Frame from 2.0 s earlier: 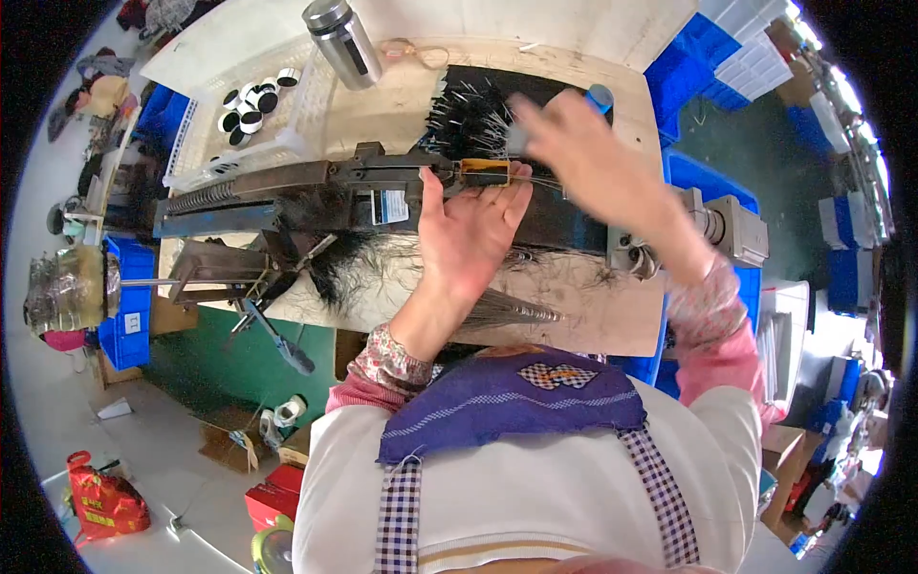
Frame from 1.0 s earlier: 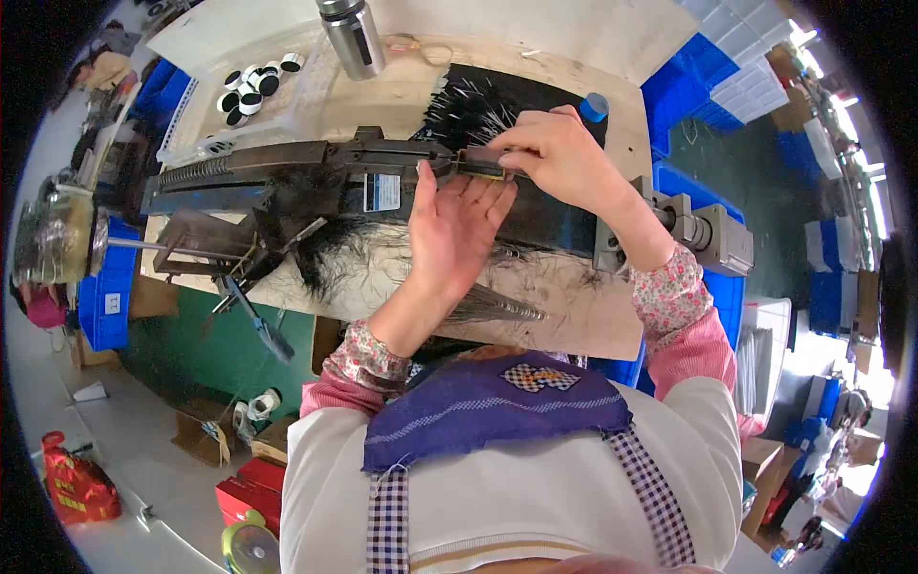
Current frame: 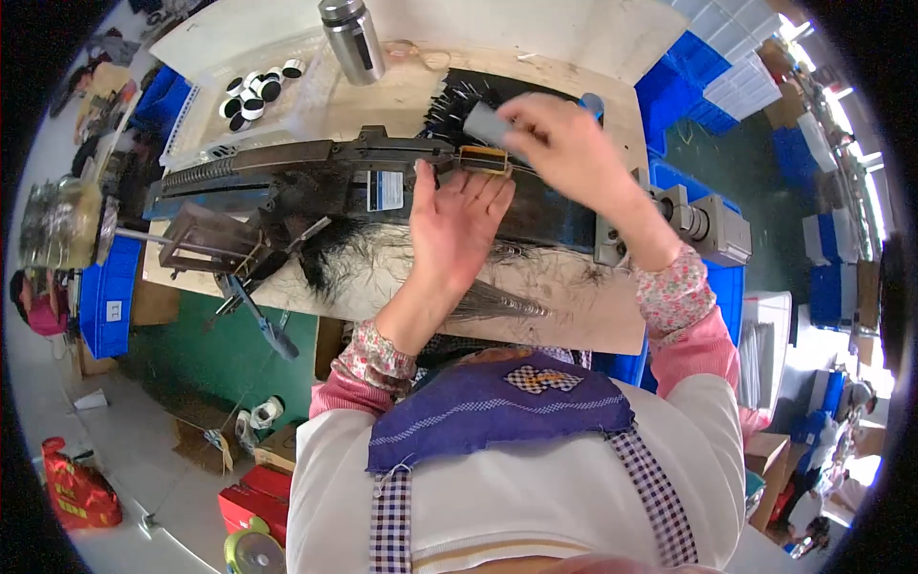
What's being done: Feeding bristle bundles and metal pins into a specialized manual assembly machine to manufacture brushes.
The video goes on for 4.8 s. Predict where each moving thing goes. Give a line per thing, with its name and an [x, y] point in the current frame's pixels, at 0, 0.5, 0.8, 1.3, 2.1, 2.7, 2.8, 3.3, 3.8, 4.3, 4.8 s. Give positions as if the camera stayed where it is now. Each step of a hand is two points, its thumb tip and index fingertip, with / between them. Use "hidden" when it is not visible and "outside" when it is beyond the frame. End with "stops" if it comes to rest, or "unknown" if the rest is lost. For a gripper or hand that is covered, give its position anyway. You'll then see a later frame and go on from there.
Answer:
flat gray metal plate: [488, 125] [520, 210] [533, 252] [532, 265] [587, 285] [523, 169] [524, 169] [501, 96] [518, 156] [520, 169] [476, 149]
yellow bristle holder: [483, 159] [471, 158] [504, 179] [524, 201] stops
whitish clamp lever: hidden hidden [455, 230] [455, 230] [455, 230] [464, 203] [450, 185] [443, 214] stops
blue-handled lever: [274, 334] [274, 334] [274, 334] [253, 296] [262, 336] stops
wire pin with black bristles: [504, 166] [504, 166] [504, 166] [504, 166] [504, 166] [493, 161] [494, 162] [487, 108] hidden hidden hidden
bent wire pin: hidden hidden hidden [506, 258] [499, 239] [486, 203] [467, 184] [558, 224] [495, 193] [512, 169] [466, 149]
left hand: [417, 162]/[486, 162] [415, 160]/[477, 157] [478, 185]/[496, 181] [306, 307]/[261, 285] [547, 310]/[543, 197] [500, 227]/[514, 249] [443, 203]/[473, 217] [544, 243]/[533, 245] [477, 199]/[467, 204] [502, 176]/[488, 170] [449, 246]/[462, 248]
right hand: [510, 134]/[501, 118] [502, 180]/[505, 165] [543, 262]/[538, 239] [539, 273]/[543, 261] [610, 259]/[605, 236] [541, 175]/[546, 166] [546, 170]/[549, 161] [516, 110]/[525, 99] [503, 170]/[498, 152] [517, 178]/[529, 162] [464, 160]/[464, 145]

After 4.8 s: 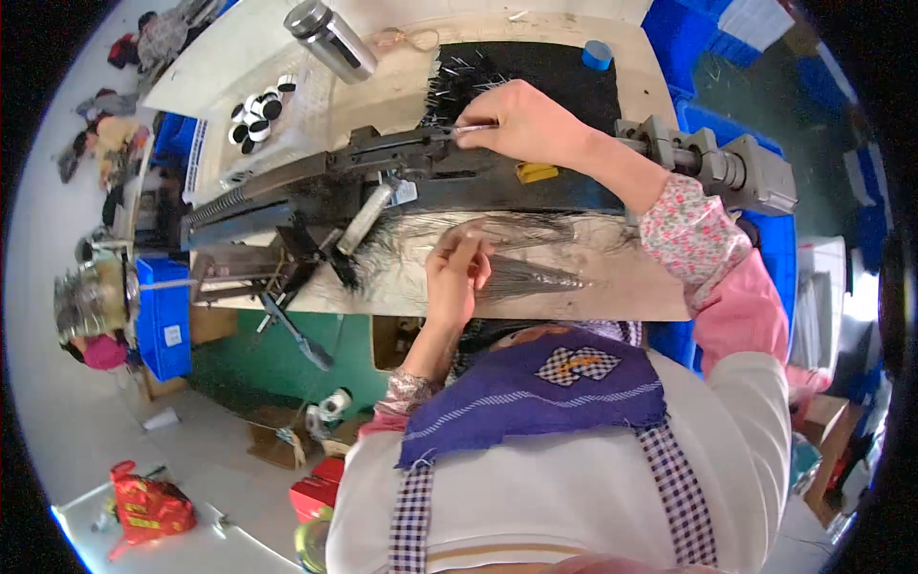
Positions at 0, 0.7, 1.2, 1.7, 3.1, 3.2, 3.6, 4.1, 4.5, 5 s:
flat gray metal plate: [475, 128] [506, 206] [571, 195] [633, 227] [497, 129] [501, 128] [489, 134] [476, 139] [481, 137] [480, 100]
yellow bristle holder: [536, 172] [550, 196] [558, 211] [631, 246] [502, 147] [493, 143] [477, 143] [479, 151] [475, 144] [472, 141]
bent wire pin: [450, 135] [474, 137] [494, 140] stops
small black bristle bundle: hidden hidden [327, 251] [503, 140] [497, 143] [492, 138] [476, 139] stops
left hand: [468, 230]/[484, 230] [406, 231]/[419, 248] [329, 255]/[345, 251] [504, 140]/[520, 162] [438, 153]/[523, 125] [431, 153]/[516, 126] [424, 146]/[493, 124] [425, 154]/[494, 131] [422, 148]/[490, 129] [415, 157]/[480, 146]
right hand: [463, 142]/[462, 125] [516, 188]/[492, 175] [562, 195]/[574, 181] [629, 242]/[635, 229] [521, 127]/[508, 119] [524, 127]/[515, 122] [519, 132]/[509, 125] [504, 135]/[493, 127] [502, 130]/[494, 123] [501, 114]/[491, 88]

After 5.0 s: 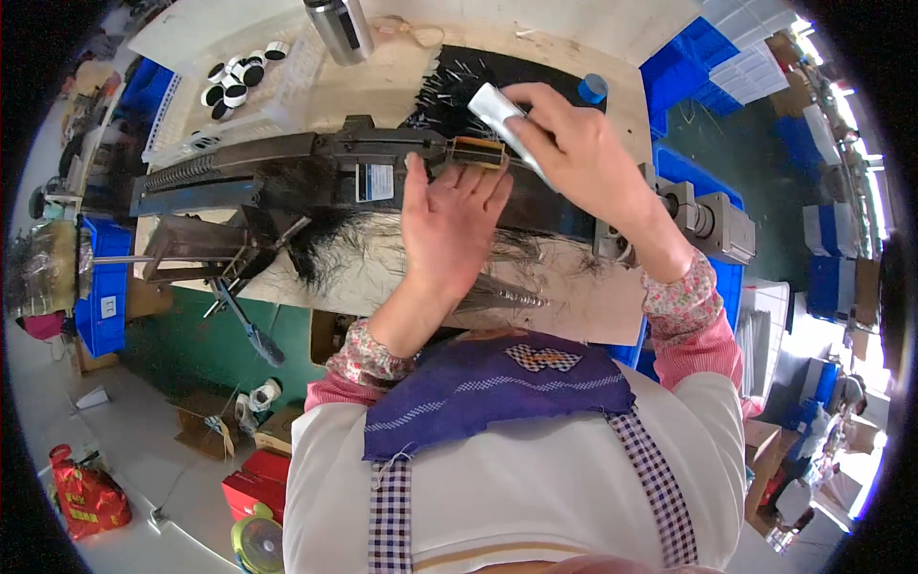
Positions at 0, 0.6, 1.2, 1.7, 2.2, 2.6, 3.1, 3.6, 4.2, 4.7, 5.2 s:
flat gray metal plate: [498, 113] [539, 205] [560, 264] [595, 239] [548, 167] [519, 171] [515, 162] [510, 153] [462, 147] [519, 180] [557, 252]
yellow bristle holder: [478, 152] [486, 166] [536, 199] [536, 199] [536, 199] [536, 199] [536, 199] [536, 199] [536, 199] [519, 193] [548, 267]
whitish clamp lever: [438, 206] [438, 206] [438, 206] [438, 206] [438, 206] [442, 178] [352, 211] [352, 211] [438, 204] [450, 222] [450, 222]
blue-handled lever: [257, 336] [257, 336] [257, 336] [237, 314] [258, 335] stops
bent wire pin: [511, 159] [511, 159] [511, 159] [511, 159] [505, 160] [494, 158] [473, 103] hidden hidden hidden hidden
bent wire pin: hidden hidden hidden [569, 249] [523, 227] [446, 194] [559, 228] [505, 159] [458, 146] [493, 163] [493, 163]
small black bristle bundle: [478, 151] [485, 157] [492, 162] [492, 162] [486, 159] [485, 154] hidden hidden hidden hidden hidden
small black bristle bundle: hidden hidden hidden hidden hidden hidden hidden hidden hidden [287, 227] [355, 193]
left hand: [413, 156]/[481, 157] [451, 151]/[485, 154] [368, 279]/[329, 240] [270, 323]/[229, 318] [414, 249]/[427, 249] [453, 200]/[462, 214] [526, 238]/[517, 236] [466, 169]/[472, 160] [466, 203]/[466, 209] [280, 233]/[301, 235] [482, 196]/[489, 216]
right hand: [515, 133]/[511, 104] [528, 194]/[528, 170] [552, 267]/[560, 254] [575, 245]/[572, 240] [551, 176]/[544, 163] [535, 173]/[526, 159] [500, 114]/[502, 100] [506, 166]/[506, 150] [456, 156]/[457, 145] [537, 184]/[526, 171] [557, 262]/[559, 248]

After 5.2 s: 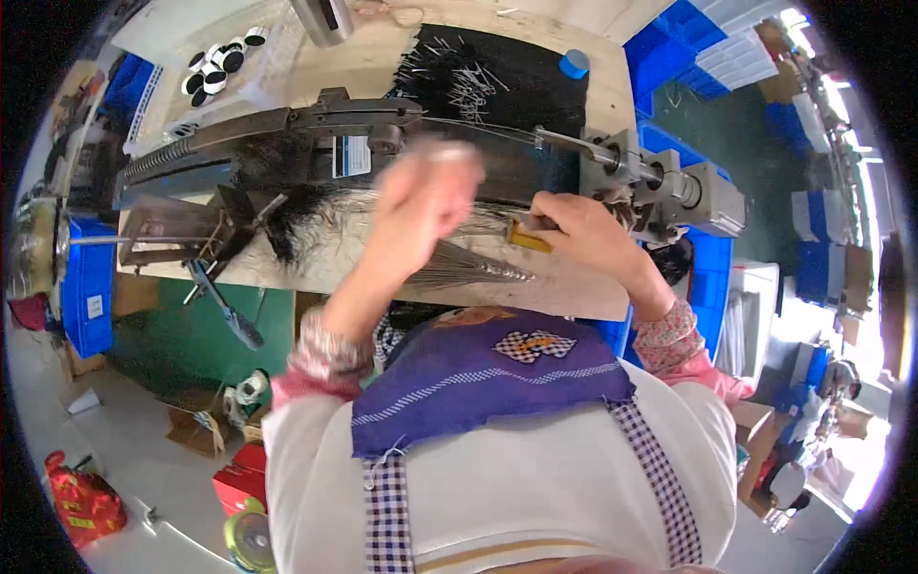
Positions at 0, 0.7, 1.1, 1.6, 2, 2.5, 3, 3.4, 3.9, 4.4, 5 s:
flat gray metal plate: [538, 221] [468, 115] [492, 86] [455, 107] [458, 117] [474, 73] [508, 148] [527, 195] [542, 240] [682, 171] [605, 159]
yellow bristle holder: [529, 237] [455, 125] [479, 120] [456, 129] [454, 121] [454, 116] [478, 136] [494, 150] [513, 166] stops
blue-handled lever: [235, 320] [235, 320] [235, 320] [235, 320] [235, 320] [235, 320] [235, 320] [235, 320] [235, 320] [204, 299] [239, 312]
bent wire pin: hidden hidden hidden hidden hidden hidden hidden hidden hidden [581, 199] [517, 188]
small black bristle bundle: [329, 173] [462, 121] [466, 119] [458, 119] [451, 119] [454, 115] [457, 117] stops
left hand: [456, 159]/[464, 181] [465, 125]/[478, 142] [454, 116]/[502, 121] [397, 127]/[478, 120] [391, 121]/[467, 116] [380, 122]/[444, 124] [400, 112]/[453, 114] [495, 180]/[502, 180] [211, 234]/[173, 262] [240, 303]/[200, 303] [415, 244]/[378, 182]
right hand: [539, 232]/[540, 217] [482, 119]/[468, 110] [478, 104]/[466, 103] [477, 118]/[462, 103] [486, 121]/[472, 111] [492, 92]/[486, 64] [477, 131]/[473, 110] [537, 236]/[532, 226] [538, 249]/[541, 232] [643, 163]/[642, 162] [561, 158]/[556, 153]

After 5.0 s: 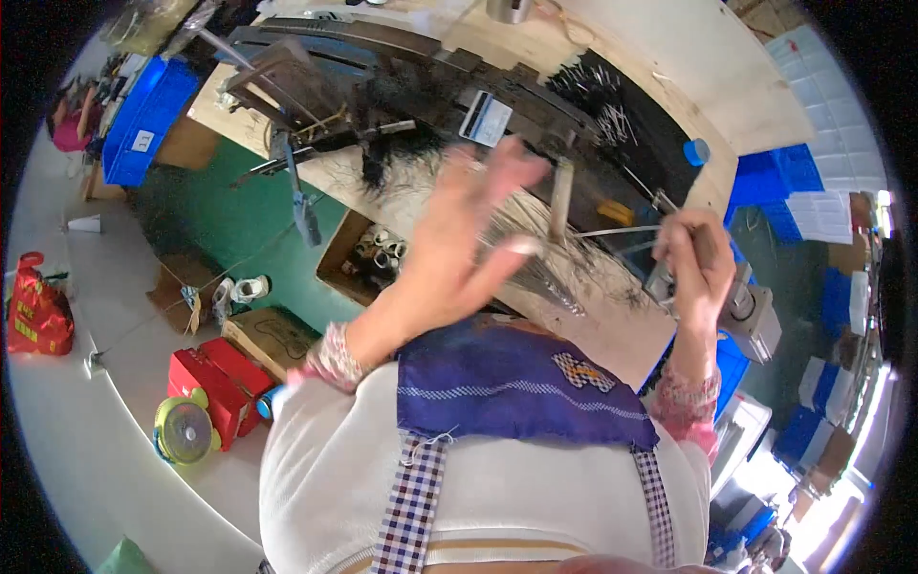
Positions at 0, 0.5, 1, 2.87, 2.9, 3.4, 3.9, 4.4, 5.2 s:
flat gray metal plate: [704, 247] [648, 188] [625, 185] [611, 198] [609, 200] [616, 181] [623, 159] [631, 133] [605, 147]
yellow bristle holder: [617, 212] [617, 212] [617, 212] [608, 209] [607, 214] [632, 218] [669, 226] [613, 157] [606, 144]
whitish clamp lever: [559, 199] [545, 186] stops
bent wire pin: [617, 232] [546, 173] [420, 97] [618, 155] stops
small black bristle bundle: hidden hidden hidden [374, 137] [372, 138] [631, 189] [581, 144] [584, 139] [588, 152]
left hand: [529, 234]/[527, 163] [554, 228]/[552, 244] [392, 147]/[438, 120] [368, 133]/[384, 148] [365, 138]/[380, 150] [638, 193]/[632, 216] [591, 148]/[595, 173] [585, 146]/[595, 172] [535, 122]/[597, 144]
right hand: [670, 228]/[668, 221] [658, 203]/[652, 183] [634, 193]/[636, 178] [626, 215]/[627, 206] [625, 217]/[626, 210] [602, 230]/[600, 211] [677, 233]/[678, 211] [615, 148]/[603, 136] [631, 158]/[624, 143]

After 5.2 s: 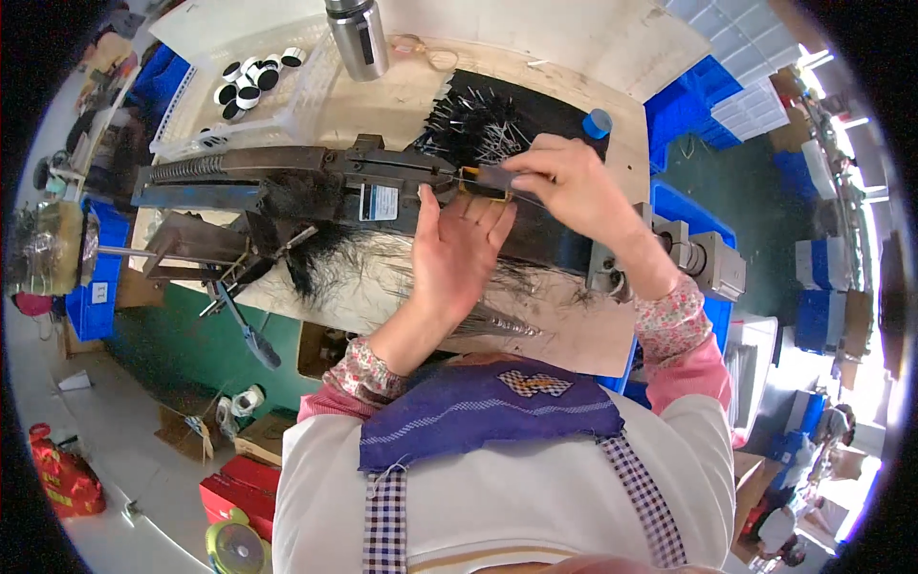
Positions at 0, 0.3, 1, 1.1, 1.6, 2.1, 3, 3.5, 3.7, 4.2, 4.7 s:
flat gray metal plate: [495, 178] [484, 178] [485, 175] [484, 175] [487, 173] [507, 154] [523, 313] [617, 283] [637, 270] [588, 227] hidden
yellow bristle holder: [485, 185] [483, 185] [484, 185] [483, 185] [484, 186] [485, 184] [539, 228] stops
whitish clamp lever: [445, 253] [445, 253] [445, 253] [445, 253] [445, 253] [445, 253] [445, 253] [445, 253] [445, 253] [445, 253] [458, 216]
blue-handled lever: [252, 339] [252, 339] [252, 339] [252, 339] [252, 339] [252, 339] [252, 339] [210, 336] [222, 332] [235, 366] [235, 366]
left hand: [417, 186]/[486, 177] [421, 181]/[486, 179] [417, 180]/[482, 179] [413, 179]/[478, 177] [418, 172]/[483, 171] [421, 179]/[481, 183] [496, 228]/[508, 221] [223, 350]/[180, 350] [242, 340]/[203, 345] [445, 286]/[446, 281] [500, 234]/[496, 244]
right hand: [523, 177]/[511, 165] [517, 184]/[507, 174] [514, 179]/[500, 167] [513, 180]/[498, 169] [516, 180]/[501, 168] [526, 176]/[527, 154] [519, 315]/[528, 306] [591, 270]/[589, 267] [612, 260]/[606, 261] [560, 220]/[546, 210] [544, 200]/[531, 179]

